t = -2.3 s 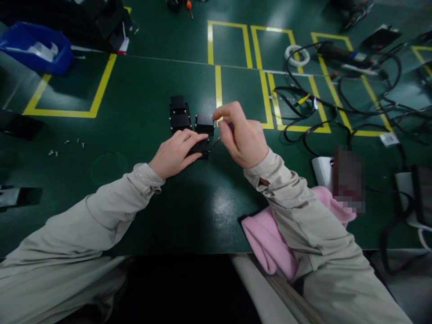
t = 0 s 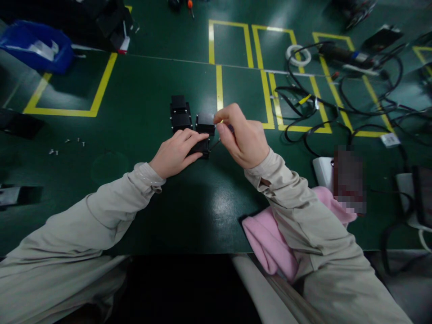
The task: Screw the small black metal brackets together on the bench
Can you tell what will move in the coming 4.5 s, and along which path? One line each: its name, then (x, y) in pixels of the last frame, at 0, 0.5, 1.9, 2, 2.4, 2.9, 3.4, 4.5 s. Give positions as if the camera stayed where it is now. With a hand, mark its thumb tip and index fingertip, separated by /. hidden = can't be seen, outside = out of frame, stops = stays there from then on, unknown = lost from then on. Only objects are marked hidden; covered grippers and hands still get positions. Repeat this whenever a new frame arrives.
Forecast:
right hand: (218, 124)/(211, 122) (219, 124)/(211, 119) (216, 122)/(212, 120) (216, 123)/(213, 121) (221, 123)/(213, 119) (225, 126)/(213, 120) (221, 129)/(213, 124) (226, 128)/(214, 120)

